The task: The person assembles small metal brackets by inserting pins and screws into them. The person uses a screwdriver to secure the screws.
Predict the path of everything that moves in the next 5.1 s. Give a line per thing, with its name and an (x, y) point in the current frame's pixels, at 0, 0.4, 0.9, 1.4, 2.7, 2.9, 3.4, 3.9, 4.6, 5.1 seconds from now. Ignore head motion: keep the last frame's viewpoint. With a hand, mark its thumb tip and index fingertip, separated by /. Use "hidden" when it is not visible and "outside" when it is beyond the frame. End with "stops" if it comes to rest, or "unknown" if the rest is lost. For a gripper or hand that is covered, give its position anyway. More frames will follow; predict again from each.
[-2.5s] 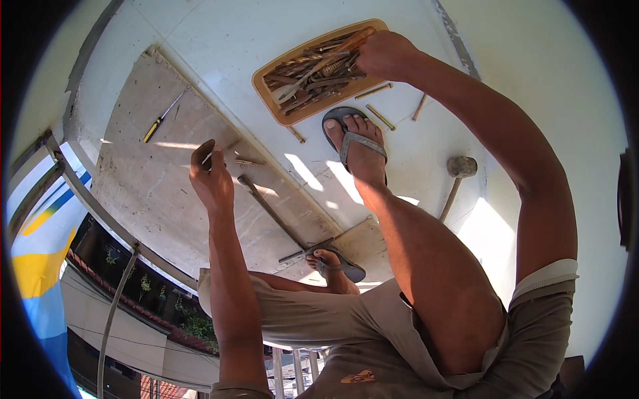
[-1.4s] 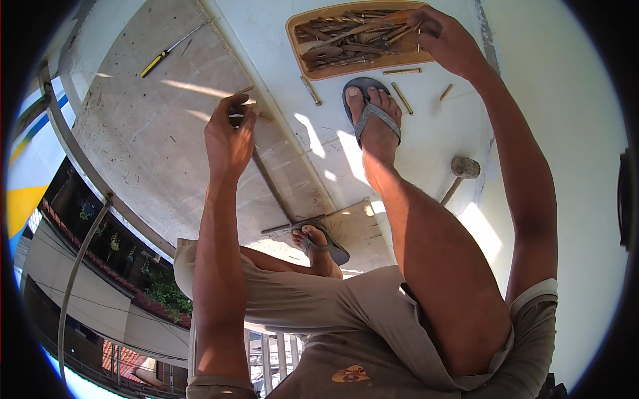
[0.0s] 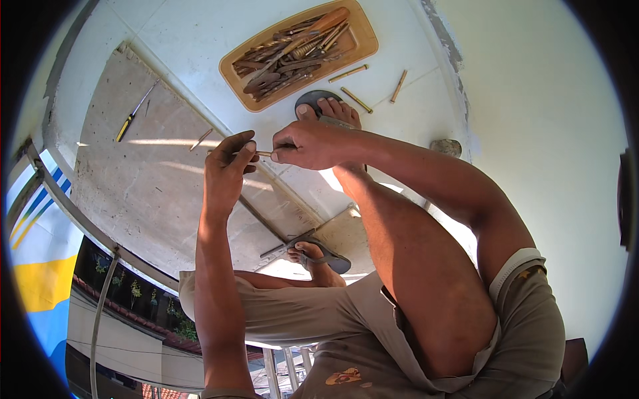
orange plastic tool tray: (298, 54) (298, 54) (298, 54) (285, 51) (282, 47) (282, 45) (286, 44) stops
brass hex-head bolt: (262, 154) (241, 143) (227, 153) (235, 153) (233, 160) (237, 157) (237, 161) (234, 164) (239, 160) (259, 141)
left hand: (253, 142)/(252, 134) (221, 133)/(228, 134) (208, 135)/(217, 135) (221, 132)/(228, 133) (224, 139)/(229, 142) (227, 137)/(232, 140) (228, 141)/(233, 143) (227, 144)/(231, 145) (228, 142)/(235, 139) (235, 138)/(245, 132)
right hand: (276, 158)/(288, 158) (255, 146)/(270, 167) (329, 48)/(327, 44) (352, 34)/(334, 27) (321, 33)/(318, 6) (318, 30)/(314, 6) (324, 1)/outside (345, 32)/(340, 34) (284, 83)/(297, 77) (277, 142)/(279, 171)

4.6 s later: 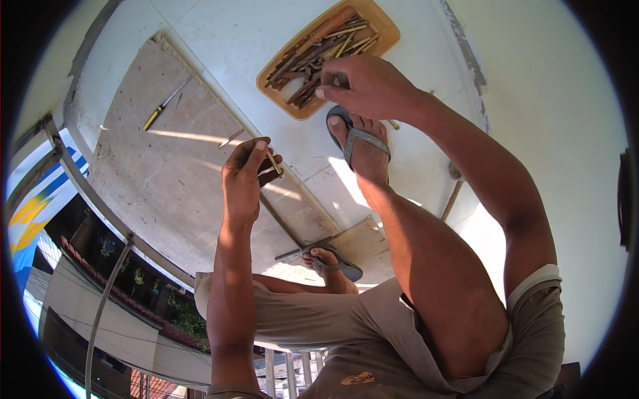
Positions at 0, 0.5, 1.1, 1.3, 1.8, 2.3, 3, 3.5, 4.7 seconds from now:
brass hex-head bolt: (273, 162) (298, 146) (293, 148) (292, 150) (288, 165) (284, 170) (284, 170) (284, 170) hidden
brass sleeved anchor bolt: (378, 90) (378, 90) (378, 90) (378, 90) (378, 90) (378, 90) (376, 90) (374, 91) (323, 137)
left hand: (261, 142)/(268, 141) (270, 139)/(279, 136) (262, 140)/(270, 137) (264, 140)/(272, 139) (269, 148)/(277, 152) (249, 141)/(243, 135) (239, 164)/(231, 158) (249, 155)/(243, 150) (306, 166)/(300, 156)
right hand: (323, 93)/(335, 88) (310, 148)/(309, 176) (299, 154)/(304, 180) (299, 161)/(306, 180) (298, 174)/(306, 188) (322, 164)/(332, 154) (340, 118)/(342, 104) (384, 94)/(379, 80) (330, 125)/(329, 130)

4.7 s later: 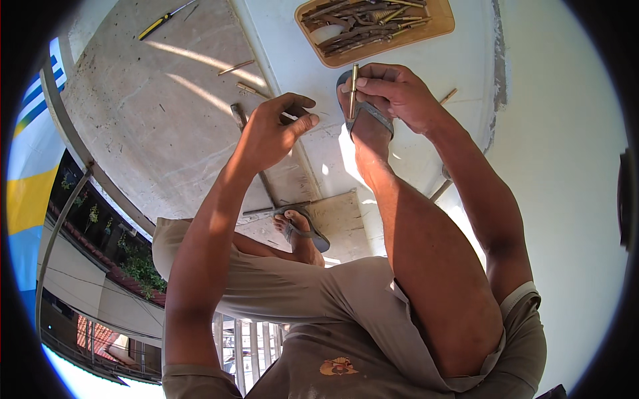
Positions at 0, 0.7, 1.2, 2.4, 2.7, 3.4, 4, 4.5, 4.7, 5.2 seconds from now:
brass hex-head bolt: hidden (302, 114) (312, 96) (317, 117) (307, 110) (237, 91) (251, 85) (259, 65) (308, 32) (297, 31)
brass sleeved anchor bolt: (353, 91) (367, 93) (386, 81) (399, 79) (399, 79) (401, 73) (397, 93) (413, 89) (419, 73) (408, 28)
brass sleeved anchor bolt: (402, 98) (402, 98) (402, 98) (402, 98) (402, 98) (402, 98) (396, 94) (416, 90) (426, 72) (437, 39)
brass anchor bolt: (252, 91) (252, 91) (252, 91) (252, 91) (252, 91) (252, 91) (260, 88) (278, 63) (328, 41) hidden
left hand: (314, 119)/(307, 107) (290, 118)/(293, 105) (297, 107)/(293, 104) (323, 122)/(315, 124) (300, 117)/(296, 120) (247, 94)/(241, 86) (250, 96)/(241, 88) (269, 73)/(265, 76) (317, 43)/(312, 50) (246, 14)/(307, 24)
right hand: (358, 82)/(353, 87) (362, 82)/(366, 89) (383, 88)/(391, 90) (332, 114)/(340, 118) (342, 115)/(346, 109) (400, 85)/(409, 84) (395, 105)/(404, 101) (404, 90)/(408, 99) (410, 73)/(412, 84) (411, 23)/(394, 30)

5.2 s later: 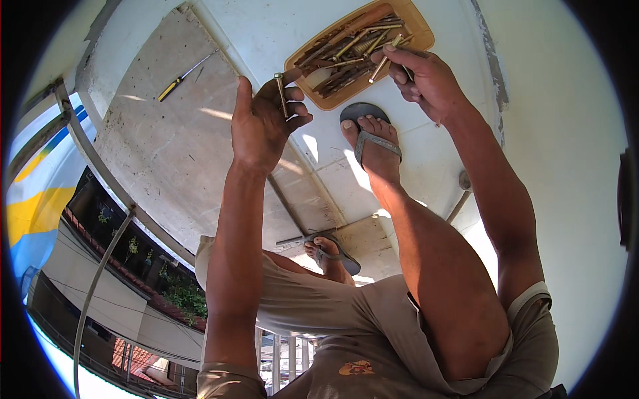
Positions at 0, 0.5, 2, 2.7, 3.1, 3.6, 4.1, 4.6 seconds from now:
brass hex-head bolt: (282, 96) (284, 99) (317, 104) (327, 118) (333, 126) (325, 121) (330, 129) (335, 136)
brass sleeved anchor bolt: (385, 58) (371, 58) hidden hidden hidden hidden hidden hidden
brass sleeved anchor bolt: (404, 68) (388, 72) hidden hidden hidden hidden hidden hidden
left hand: (244, 77)/(299, 74) (268, 85)/(298, 77) (314, 110)/(324, 109) (336, 127)/(339, 130) (329, 121)/(329, 130) (314, 114)/(321, 140) (329, 131)/(323, 144) (326, 129)/(326, 158)
right hand: (389, 51)/(377, 61) (372, 51)/(363, 64) (340, 92)/(345, 96) (336, 124)/(347, 136) (338, 116)/(347, 140) (332, 113)/(343, 129) (342, 129)/(348, 143) (348, 134)/(352, 140)

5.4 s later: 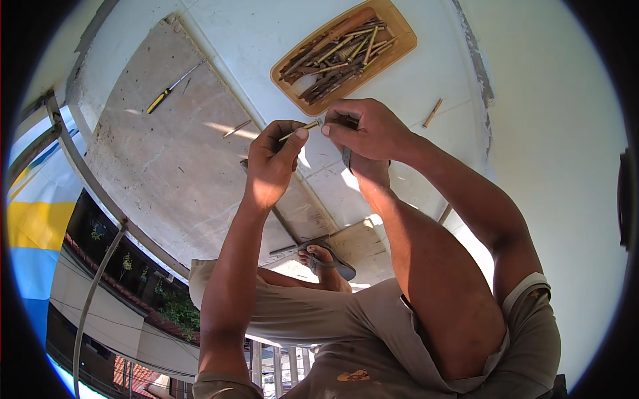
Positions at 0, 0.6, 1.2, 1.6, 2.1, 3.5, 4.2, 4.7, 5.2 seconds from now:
brass hex-head bolt: (301, 130) (241, 121) (235, 132) (236, 142) (238, 153) (241, 126) (242, 128) (247, 128) (231, 138)
left hand: (304, 129)/(304, 132) (249, 122)/(245, 116) (223, 118)/(234, 114) (251, 116)/(253, 110) (225, 133)/(228, 132) (220, 122)/(233, 108) (224, 122)/(239, 108) (229, 121)/(244, 107) (218, 122)/(225, 113)
right hand: (330, 133)/(335, 129) (328, 158)/(336, 154) (420, 128)/(419, 127) (404, 138)/(402, 137) (381, 122)/(373, 122) (323, 124)/(316, 118) (325, 128)/(318, 125) (339, 134)/(324, 128) (342, 138)/(335, 132)

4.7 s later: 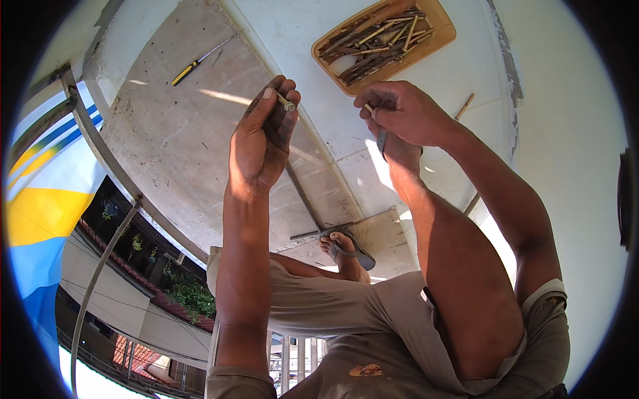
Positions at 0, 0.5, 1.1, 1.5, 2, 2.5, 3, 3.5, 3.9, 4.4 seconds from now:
brass hex-head bolt: (284, 102) (264, 112) (251, 114) (255, 120) (260, 116) (252, 116) (250, 116) (260, 112) (326, 112) (340, 108)
thin metal pin: (272, 103) (272, 103) (272, 103) (272, 103) (272, 103) (272, 103) (272, 103) (310, 103) (346, 105) (364, 100)
short brass sleeve: (368, 108) hidden hidden hidden hidden hidden hidden (401, 98) (393, 83) (383, 84)
left hand: (265, 93)/(281, 81) (252, 94)/(259, 86) (245, 107)/(242, 96) (251, 111)/(248, 100) (252, 112)/(252, 97) (252, 111)/(247, 98) (259, 117)/(254, 108) (271, 109)/(268, 101) (339, 109)/(335, 110) (359, 107)/(357, 109)
right hand: (377, 116)/(362, 110) (379, 122)/(371, 116) (393, 109)/(389, 99) (404, 105)/(399, 97) (401, 103)/(397, 98) (401, 103)/(399, 97) (401, 103)/(396, 96) (405, 90)/(392, 86) (400, 74)/(395, 73) (393, 76)/(387, 75)

